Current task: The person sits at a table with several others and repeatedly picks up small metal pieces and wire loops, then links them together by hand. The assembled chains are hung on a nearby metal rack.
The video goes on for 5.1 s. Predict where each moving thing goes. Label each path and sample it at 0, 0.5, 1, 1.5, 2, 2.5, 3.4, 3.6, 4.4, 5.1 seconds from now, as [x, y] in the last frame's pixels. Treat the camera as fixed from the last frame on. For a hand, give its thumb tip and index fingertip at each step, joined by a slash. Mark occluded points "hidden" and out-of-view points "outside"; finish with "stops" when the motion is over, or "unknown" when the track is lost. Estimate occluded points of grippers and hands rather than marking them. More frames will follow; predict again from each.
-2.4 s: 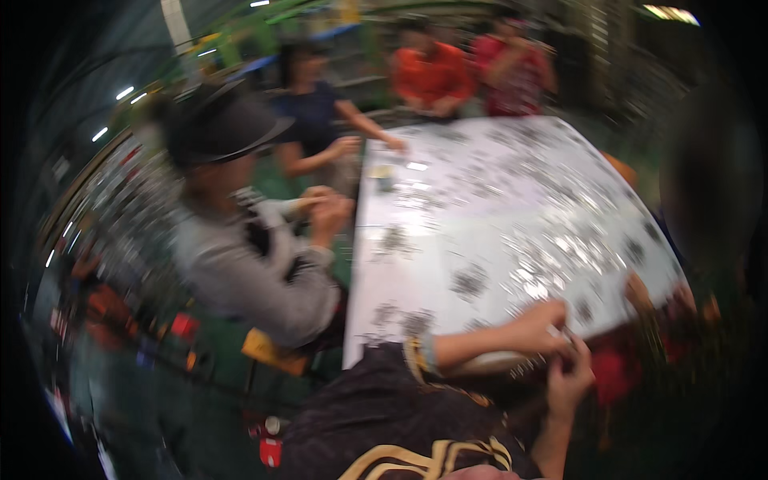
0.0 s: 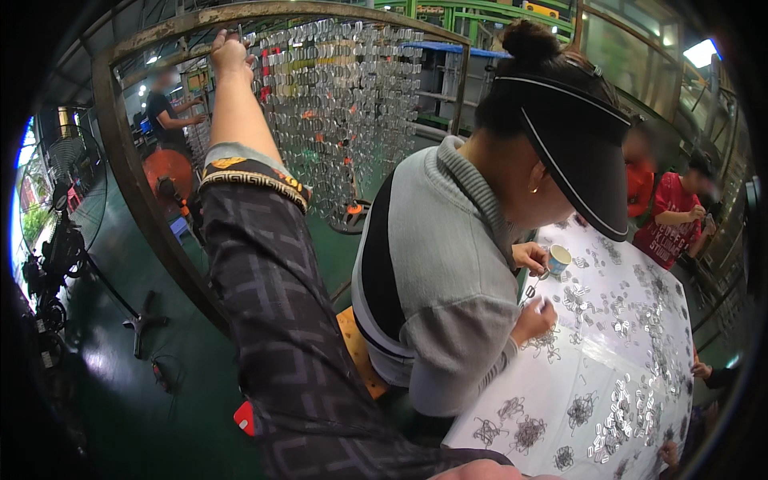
large metal hanging hook: hidden hidden [222, 124] [650, 459] hidden hidden hidden hidden hidden hidden
left hand: [236, 31]/[227, 28] [235, 26]/[230, 24] [186, 104]/[185, 97] [654, 439]/[663, 433] unknown

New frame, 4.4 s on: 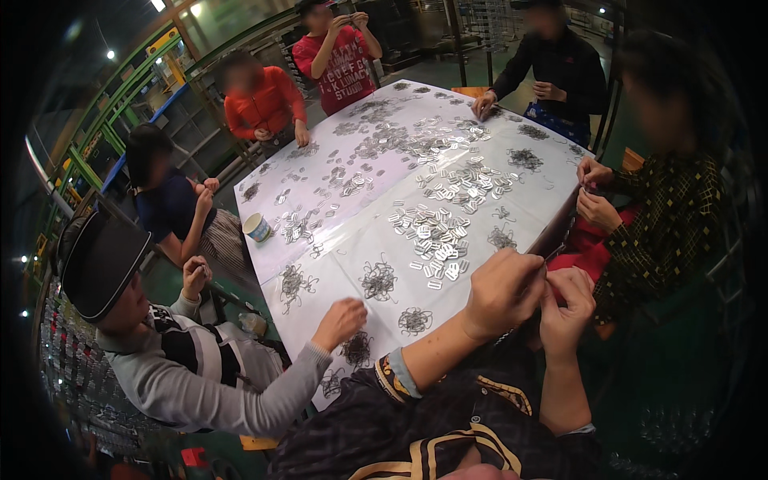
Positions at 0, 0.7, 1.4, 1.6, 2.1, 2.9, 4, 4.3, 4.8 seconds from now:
long chain of metal buckles: [542, 320] [540, 314] [564, 309] [564, 314] [553, 313] [549, 335] [550, 395] [566, 391] [695, 378]
small wire loop: hidden hidden hidden [389, 298] [545, 253] [575, 248] [578, 231] hidden hidden
left hand: [537, 266]/[538, 259] [344, 345]/[341, 340] [374, 297]/[374, 297] [376, 294]/[376, 295] [538, 265]/[539, 258] [568, 253]/[567, 246] [568, 236]/[576, 225] [557, 238]/[565, 229] [553, 287]/[556, 281]
right hand: [538, 278]/[546, 277] [585, 269]/[585, 266] [607, 268]/[609, 265] [602, 265]/[606, 259] [570, 265]/[579, 254] [559, 261]/[570, 251] [575, 239]/[587, 235] [639, 221]/[642, 221] unknown

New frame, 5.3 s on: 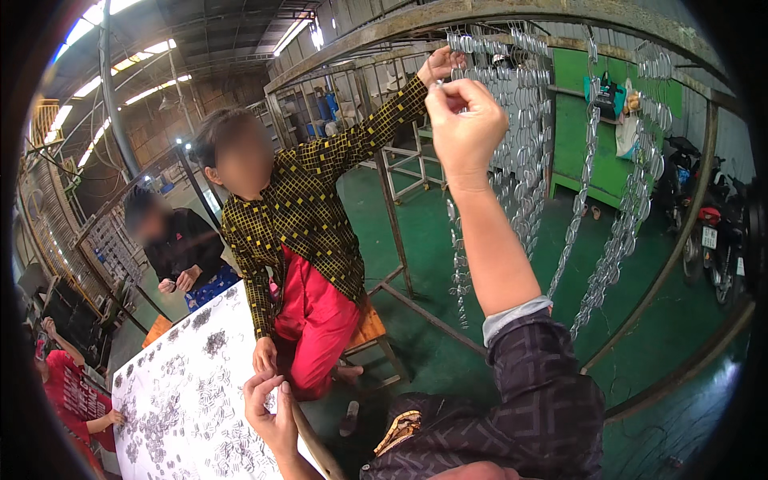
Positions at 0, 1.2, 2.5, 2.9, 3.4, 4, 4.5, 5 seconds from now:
long chain of metal buckles: [456, 234] [550, 258] [593, 194] [582, 196] [513, 177] stops
left hand: [283, 385]/[281, 383] [288, 385]/[287, 383] [339, 364]/[335, 361] [328, 362]/[324, 358] [347, 372]/[342, 365] [360, 377]/[355, 369] [367, 382]/[363, 374] [371, 381]/[367, 375]
right hand: [433, 88]/[441, 99] [576, 36]/[583, 46] [601, 32]/[610, 35] [587, 23]/[601, 27] [458, 270]/[462, 254] [510, 350]/[526, 348] [526, 335]/[540, 338] [529, 334]/[531, 335]

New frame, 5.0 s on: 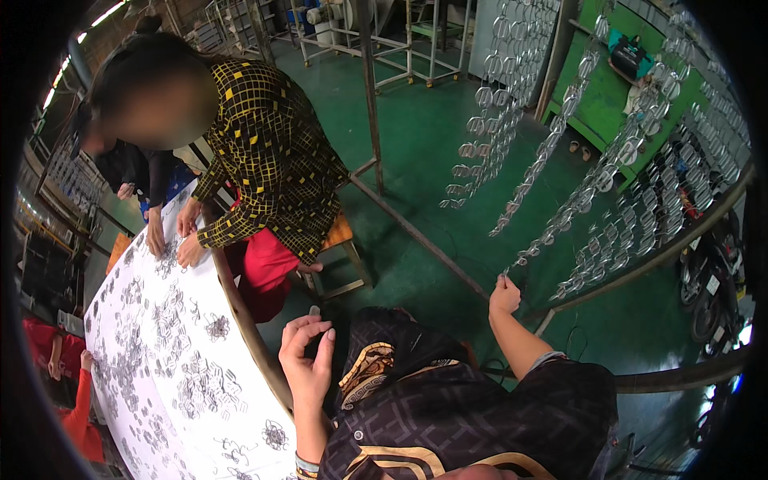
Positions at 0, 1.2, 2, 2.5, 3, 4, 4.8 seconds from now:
short chain of metal buckles: [505, 272] [350, 318] [303, 391] [295, 393] [286, 400] [266, 414] [249, 389]
left hand: [330, 334]/[325, 327] [348, 350]/[330, 336] [310, 396]/[293, 396] [296, 400]/[290, 399] [286, 408]/[281, 405] [270, 415]/[266, 415] [260, 428]/[251, 427]
right hand: [501, 276]/[503, 277] [350, 320]/[346, 317] [309, 390]/[303, 389] [300, 396]/[293, 395] [294, 401]/[288, 402] [245, 404]/[249, 404] [250, 385]/[251, 384]

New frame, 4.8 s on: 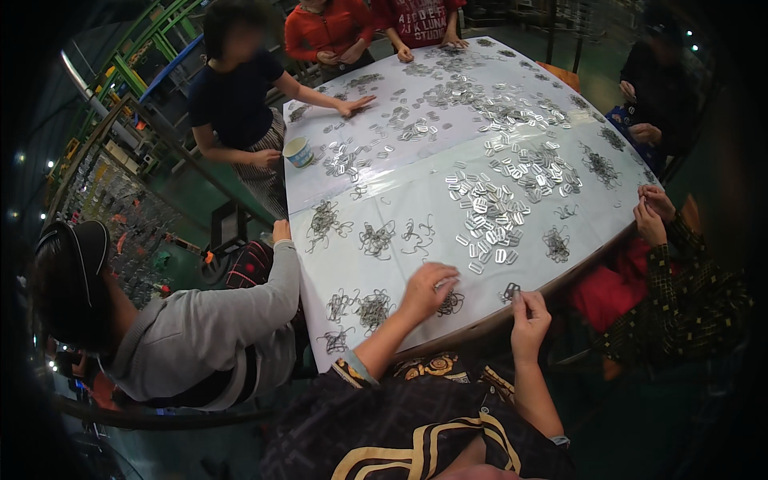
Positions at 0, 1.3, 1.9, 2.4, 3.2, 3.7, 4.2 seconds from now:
short chain of metal buckles: [510, 293] [508, 316] [476, 311] [474, 302] [493, 300] [497, 307] [538, 325]
flat silver buckle: hidden hidden hidden [514, 252] [497, 285] [506, 294] [547, 315]
left hand: [454, 285]/[456, 273] [404, 254]/[404, 255] [471, 298]/[472, 296] [470, 298]/[472, 295] [489, 302]/[490, 298] [486, 303]/[489, 293] [428, 262]/[435, 249]
right hand: [515, 296]/[514, 296] [511, 320]/[511, 316] [482, 315]/[482, 309] [511, 269]/[514, 251] [500, 288]/[497, 285] [512, 299]/[513, 298] [551, 320]/[549, 319]

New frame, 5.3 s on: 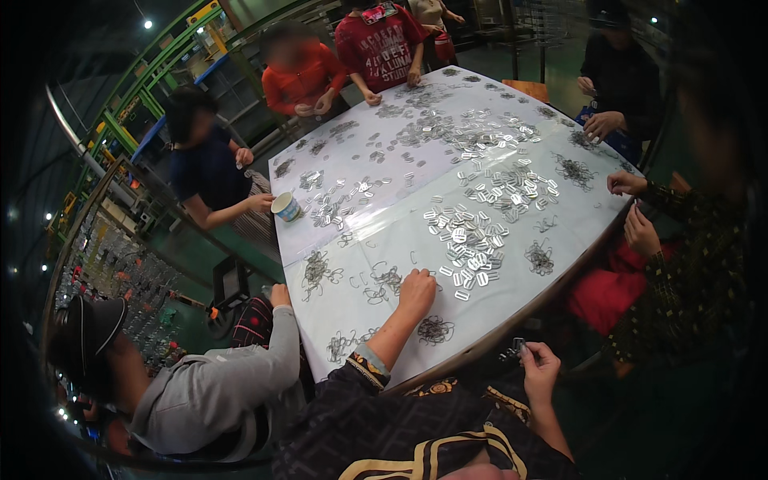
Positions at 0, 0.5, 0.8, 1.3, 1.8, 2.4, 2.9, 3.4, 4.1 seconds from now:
short chain of metal buckles: [514, 350] [512, 348] [508, 350] [498, 359] [495, 361] [492, 363] [501, 355] [505, 359] [508, 359]
flat silver buckle: hidden hidden hidden [484, 278] [481, 279] [499, 323] [500, 346] [504, 353] [510, 353]
small wire loop: [432, 275] [463, 308] [487, 334] [498, 351] hidden hidden hidden hidden hidden
left hand: [428, 286]/[428, 287] [430, 283]/[427, 280] [483, 340]/[481, 338] [495, 352]/[494, 349] [495, 368]/[497, 362] [492, 363]/[493, 357] [495, 365]/[494, 358] [498, 373]/[499, 365] [417, 280]/[417, 276]
right hand: [522, 350]/[521, 348] [520, 350]/[518, 348] [511, 352]/[512, 349] [503, 361]/[503, 357] [483, 291]/[488, 279] [498, 324]/[496, 329] [504, 348]/[501, 346] [509, 352]/[508, 352] [510, 355]/[509, 354]

